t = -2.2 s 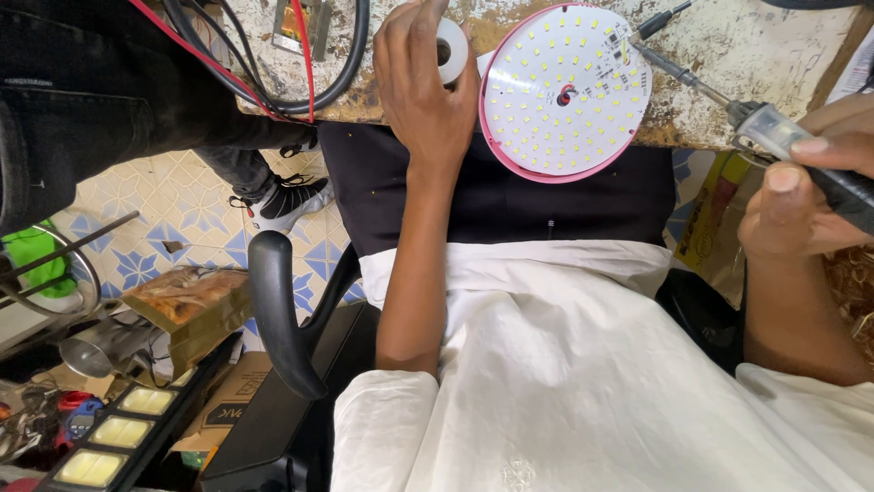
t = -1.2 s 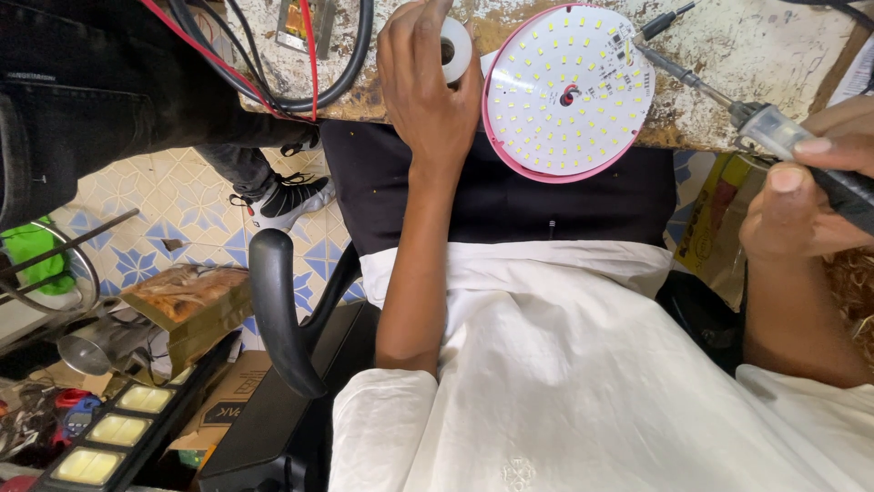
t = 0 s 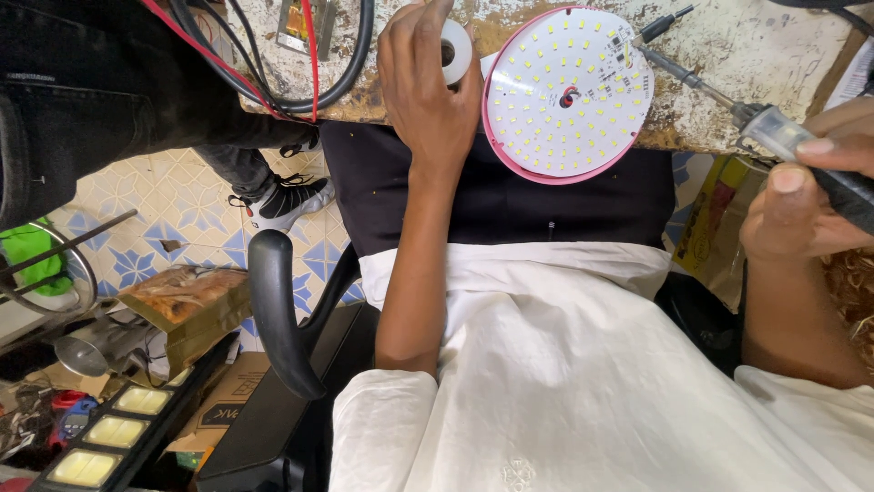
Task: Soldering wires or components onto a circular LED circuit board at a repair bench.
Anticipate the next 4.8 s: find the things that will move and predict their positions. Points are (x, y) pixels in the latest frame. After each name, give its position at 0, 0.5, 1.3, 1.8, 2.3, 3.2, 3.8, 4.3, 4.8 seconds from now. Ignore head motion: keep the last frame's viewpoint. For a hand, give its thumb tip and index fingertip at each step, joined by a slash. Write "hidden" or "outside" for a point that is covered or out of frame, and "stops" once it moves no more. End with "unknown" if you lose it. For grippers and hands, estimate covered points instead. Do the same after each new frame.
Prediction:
soldering iron: (767, 126) (769, 126) (786, 141) (810, 162) (864, 164) (771, 212) (674, 142) (692, 134) (712, 138)
round white LED circuit board: (569, 94) (569, 94) (569, 94) (569, 94) (569, 94) (577, 94) (616, 93) (631, 85) (621, 93)
pink round lamp housing: (565, 100) (565, 100) (565, 100) (565, 100) (565, 100) (565, 100) (627, 98) (646, 91) (641, 99)
left hand: (464, 31)/(447, 1) (463, 32)/(446, 3) (468, 28)/outside (467, 53)/(437, 8) (462, 81)/(420, 26) (550, 89)/(566, 49) (603, 158)/(568, 99) (571, 31)/outside outside/(557, 27)
right hand: (790, 174)/(807, 160) (791, 174)/(808, 155) (815, 192)/(834, 181) (797, 237)/(816, 218) (786, 233)/(794, 202) (760, 259)/(805, 253) (661, 207)/(681, 174) (674, 191)/(692, 162) (699, 190)/(709, 164)

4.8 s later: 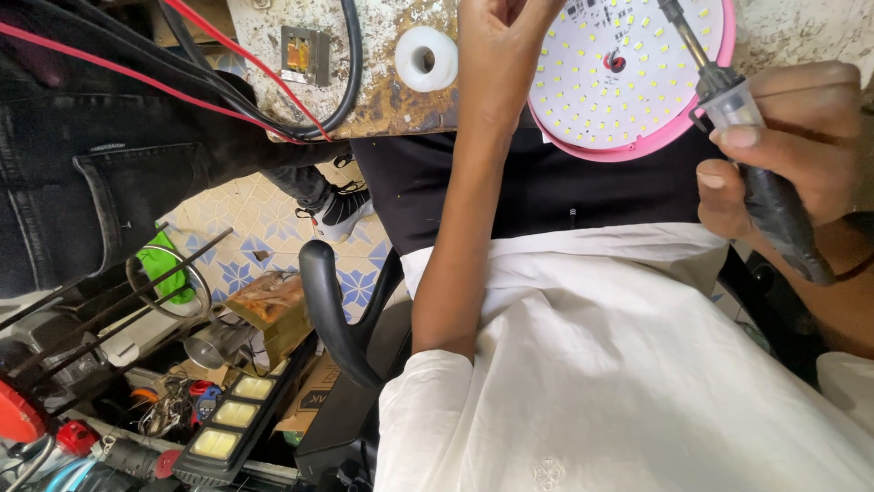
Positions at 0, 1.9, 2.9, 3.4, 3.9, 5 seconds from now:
soldering iron: (724, 98) hidden outside (804, 95) (865, 167) (773, 125)
round white LED circuit board: (621, 60) (602, 47) (604, 44) (619, 56) (622, 76) (623, 68)
pink round lamp housing: (631, 68) (601, 58) (624, 50) stops
left hand: outside/(525, 8) (541, 33)/outside (542, 28)/(538, 16) (535, 119)/(501, 106) (556, 141)/(516, 79) (525, 88)/(530, 122)

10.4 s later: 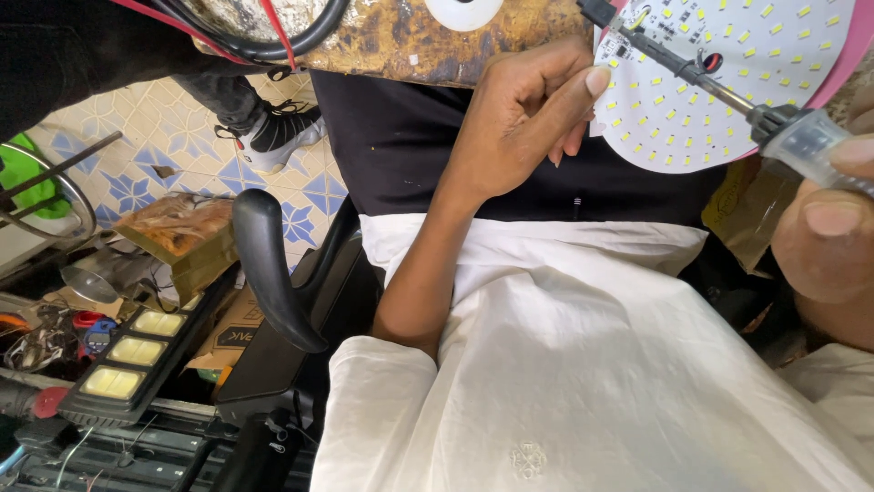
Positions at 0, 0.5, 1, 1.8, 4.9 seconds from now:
soldering iron: hidden hidden outside (714, 108) hidden
round white LED circuit board: (712, 66) (753, 65) (758, 87) (638, 56) (638, 57)
pink round lamp housing: (785, 27) (785, 27) (785, 27) (655, 35) hidden
left hand: (602, 76)/(573, 124) (619, 69)/(585, 126) (645, 25)/(613, 30) (524, 112)/(517, 105) (553, 145)/(543, 145)

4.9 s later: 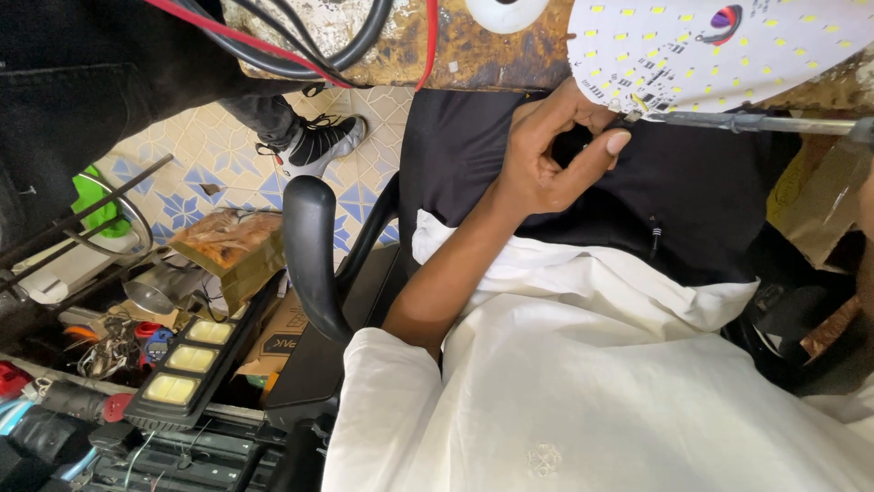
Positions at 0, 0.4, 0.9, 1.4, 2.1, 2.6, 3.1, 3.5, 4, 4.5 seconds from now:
soldering iron: hidden hidden hidden (825, 152) (804, 156) (799, 149) (783, 157) (774, 163) (775, 165) (779, 158)
round white LED circuit board: (721, 27) (722, 24) (715, 30) (715, 32) (702, 29) (705, 28) (700, 30) stops
left hand: (621, 132)/(609, 133) (619, 130)/(602, 139) (616, 133)/(602, 135) (614, 133)/(608, 123) (610, 129)/(615, 102) (613, 127)/(608, 121) (609, 128)/(611, 112) (607, 127)/(604, 116) (605, 128)/(611, 98) (604, 130)/(611, 99)

